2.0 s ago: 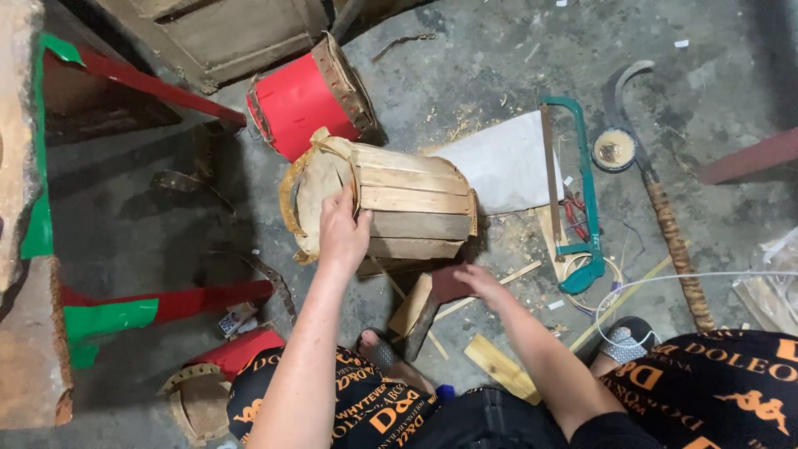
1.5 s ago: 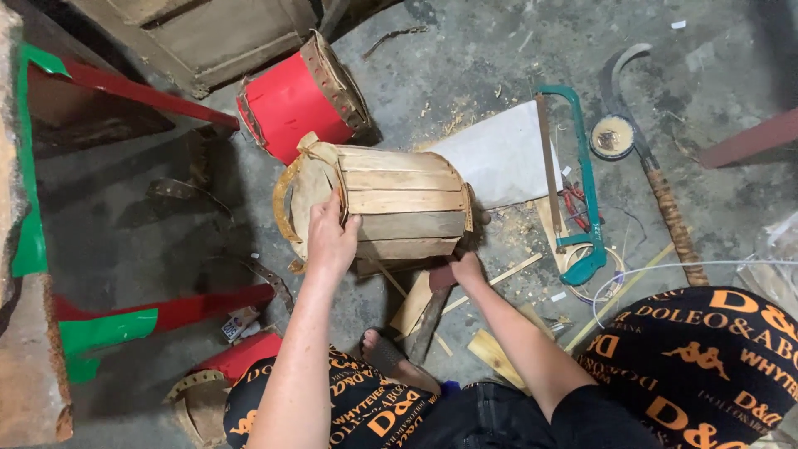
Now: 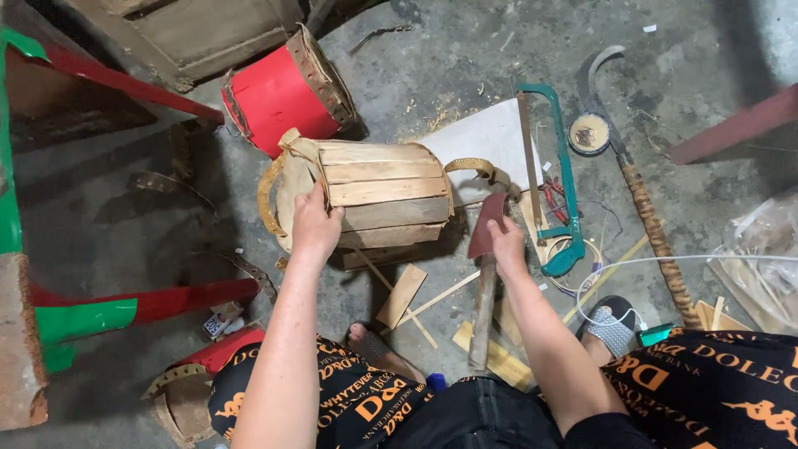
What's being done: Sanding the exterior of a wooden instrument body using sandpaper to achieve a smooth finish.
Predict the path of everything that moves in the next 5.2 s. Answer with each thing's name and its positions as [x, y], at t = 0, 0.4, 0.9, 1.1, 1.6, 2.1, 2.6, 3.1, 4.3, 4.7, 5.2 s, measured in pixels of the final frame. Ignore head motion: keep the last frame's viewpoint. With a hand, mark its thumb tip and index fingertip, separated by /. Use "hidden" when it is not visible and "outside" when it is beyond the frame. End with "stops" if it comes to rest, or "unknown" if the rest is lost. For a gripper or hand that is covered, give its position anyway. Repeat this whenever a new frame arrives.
sandpaper sheet: [487, 224] [530, 199] [550, 193] [539, 193] [530, 219] [523, 238] [490, 263] [437, 170] [392, 194] [398, 198] [402, 193]
claw hammer with wooden handle: [487, 274] [541, 228] [562, 183] [554, 178] [533, 142] [525, 277] [506, 289] [492, 257] stops
left hand: [343, 210]/[322, 182] [339, 207]/[317, 180] [342, 206]/[319, 177] [344, 210]/[324, 181] [353, 221]/[338, 188] [347, 211]/[323, 186] [363, 223]/[329, 190] [386, 236]/[347, 198] [374, 231]/[333, 200] [372, 227]/[330, 198] [368, 223]/[325, 198]
right hand: [490, 221]/[490, 215] [529, 218]/[527, 207] [549, 213]/[544, 197] [541, 198]/[535, 188] [521, 156]/[523, 153] [523, 237]/[525, 229] [493, 257]/[495, 248] [459, 187]/[449, 177] [407, 218]/[397, 201] [411, 221]/[402, 203] [417, 217]/[407, 197]

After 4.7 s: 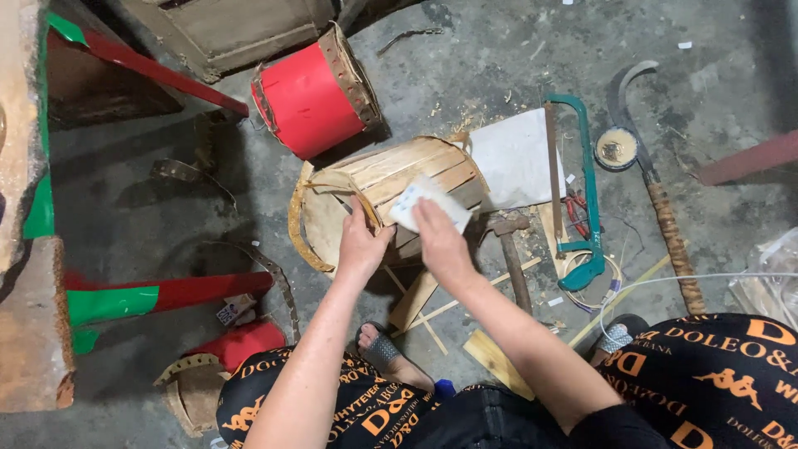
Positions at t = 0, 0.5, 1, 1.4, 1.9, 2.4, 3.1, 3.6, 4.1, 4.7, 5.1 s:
wooden slatted drum body: [389, 203] [390, 201] [389, 200] [388, 200] [385, 199] [389, 202] [390, 208] [395, 209] [390, 210] [396, 212] [396, 220]
sandpaper sheet: [430, 206] [433, 201] [459, 191] [458, 195] [455, 201] [434, 217] [465, 199] [450, 204] [442, 209] stops
left hand: [393, 230]/[352, 198] [389, 225]/[347, 198] [390, 224]/[348, 197] [385, 221]/[345, 195] [384, 219]/[342, 195] [391, 225]/[351, 196] [404, 238]/[363, 197] [402, 245]/[368, 198] [388, 199]/[353, 196] [387, 220]/[350, 198] [391, 229]/[353, 198]
right hand: [430, 225]/[422, 207] [436, 222]/[428, 202] [451, 214]/[444, 193] [454, 218]/[445, 200] [453, 224]/[443, 208] [436, 237]/[424, 218] [453, 223]/[447, 201] [445, 224]/[438, 204] [438, 232]/[428, 212] [440, 232]/[426, 209] [440, 239]/[424, 215]

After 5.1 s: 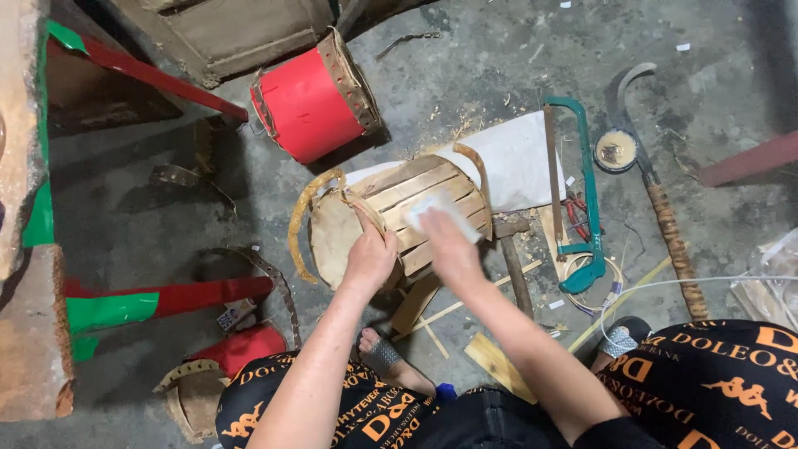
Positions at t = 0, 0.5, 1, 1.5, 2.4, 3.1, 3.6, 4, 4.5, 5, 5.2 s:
wooden slatted drum body: [397, 224] [401, 230] [402, 234] [402, 235] [404, 238] [403, 237] [403, 234] [405, 234] stops
sandpaper sheet: [441, 216] [430, 215] [462, 205] [457, 208] [439, 188] [456, 179] [431, 183] [453, 189] [439, 188] [431, 191] [455, 182]
left hand: [392, 233]/[354, 203] [408, 249]/[368, 211] [411, 258]/[376, 214] [411, 260]/[378, 216] [413, 264]/[383, 217] [412, 262]/[380, 216] [412, 259]/[379, 215] [415, 260]/[383, 217] [419, 269]/[394, 223] stops
right hand: [441, 243]/[424, 219] [441, 240]/[421, 219] [456, 230]/[440, 209] [451, 231]/[437, 209] [436, 212]/[419, 195] [449, 198]/[434, 182] [432, 200]/[417, 188] [456, 210]/[446, 190] [441, 206]/[416, 191] [440, 211]/[414, 195] [450, 189]/[450, 184]

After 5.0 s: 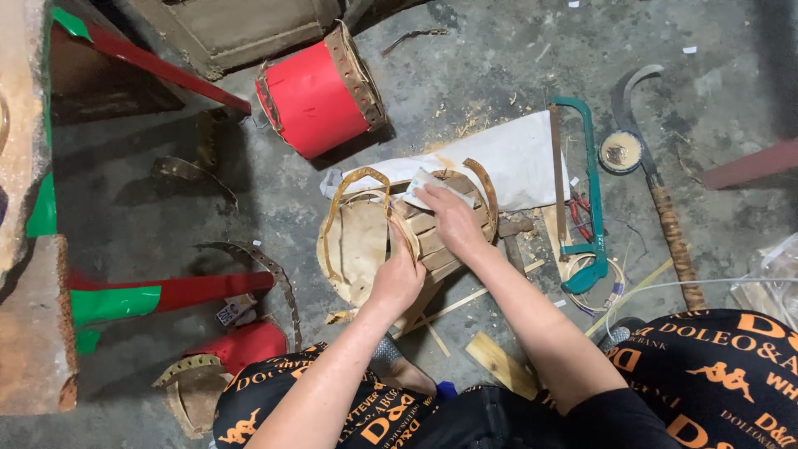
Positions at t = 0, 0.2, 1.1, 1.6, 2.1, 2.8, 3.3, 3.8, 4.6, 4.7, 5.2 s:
wooden slatted drum body: [407, 238] [408, 238] [407, 230] [406, 226] [405, 225] [404, 220] [390, 221] [405, 202] [447, 200] [447, 200] [451, 194]
sandpaper sheet: [435, 190] [459, 181] [441, 199] [455, 188] [463, 196] [495, 182] [482, 190] [506, 178] [526, 153] stops
left hand: [423, 265]/[396, 218] [421, 263]/[395, 218] [413, 252]/[375, 208] [408, 243]/[365, 209] [405, 241]/[363, 209] [388, 227]/[353, 211] [372, 215]/[350, 215] [385, 207]/[353, 200] [446, 250]/[404, 211] [446, 247]/[404, 211] [433, 227]/[393, 185]
right hand: [444, 209]/[417, 193] [454, 188]/[454, 182] [434, 220]/[420, 208] [461, 210]/[451, 193] [460, 220]/[444, 198] [496, 213]/[492, 188] [478, 211]/[473, 197] [490, 197]/[490, 176] [520, 179]/[523, 154] [521, 179]/[523, 155] [521, 181]/[528, 158]

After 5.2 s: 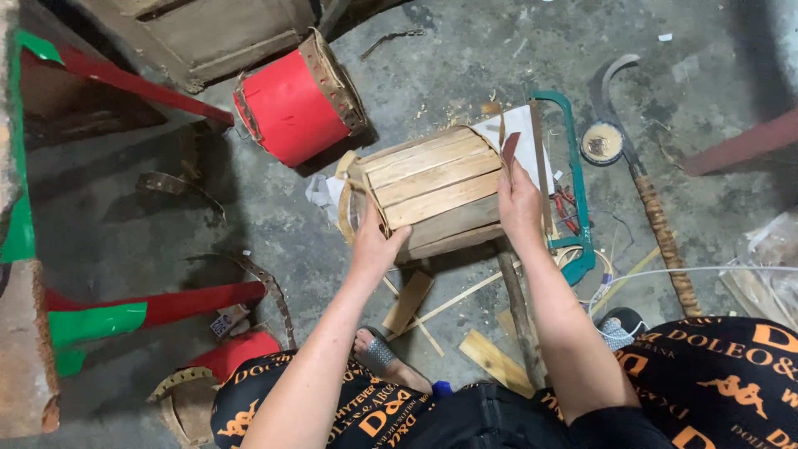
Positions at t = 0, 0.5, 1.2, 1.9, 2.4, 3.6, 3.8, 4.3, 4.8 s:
sandpaper sheet: [510, 151] [510, 152] [510, 151] [514, 152] [527, 153] [503, 198] [459, 224] [450, 231] [490, 204]
left hand: [413, 227]/[372, 188] [391, 203]/[361, 187] [384, 195]/[366, 199] [395, 199]/[379, 209] [405, 210]/[391, 218] [405, 209]/[404, 220] [403, 205]/[407, 218] [403, 205]/[408, 219] [420, 210]/[408, 221]
right hand: [501, 176]/[507, 153] [505, 173]/[498, 154] [510, 177]/[509, 154] [515, 176]/[513, 156] [530, 176]/[528, 157] [490, 230]/[482, 206] [458, 249]/[446, 227] [453, 251]/[439, 230] [485, 232]/[474, 205]

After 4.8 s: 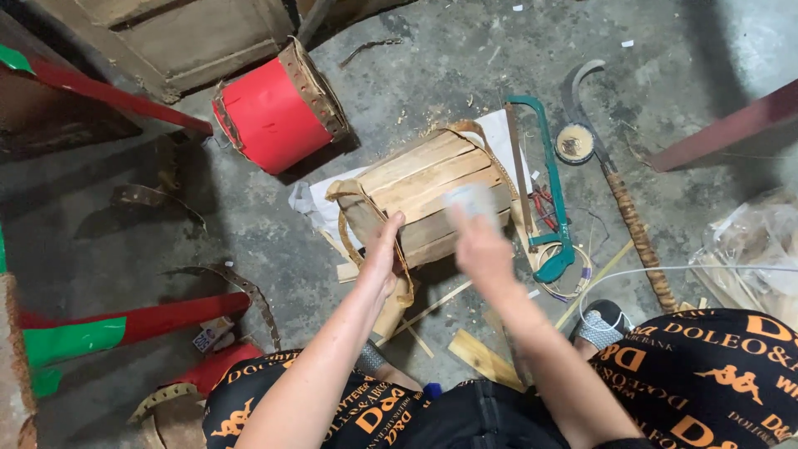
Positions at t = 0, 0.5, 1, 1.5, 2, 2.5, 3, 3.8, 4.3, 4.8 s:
wooden slatted drum body: [424, 201] [427, 208] [428, 212] [428, 213] [431, 210] [429, 206] [425, 201] [430, 208] [435, 214] [434, 219]
sandpaper sheet: [470, 206] [504, 197] [494, 203] [491, 194] [482, 198] [468, 204] [432, 227] [486, 197] [490, 215] [489, 224]
left hand: [403, 214]/[391, 226] [423, 225]/[386, 228] [428, 235]/[388, 230] [421, 238]/[388, 228] [408, 226]/[390, 229] [399, 220]/[388, 224] [396, 208]/[392, 218] [416, 233]/[401, 229] [425, 252]/[386, 218] [425, 230]/[410, 241]
right hand: [467, 233]/[456, 207] [485, 225]/[479, 195] [478, 230]/[471, 200] [484, 223]/[479, 196] [475, 223]/[464, 200] [465, 231]/[450, 207] [434, 249]/[419, 227] [481, 224]/[475, 202] [485, 239]/[480, 215] [487, 247]/[479, 223]

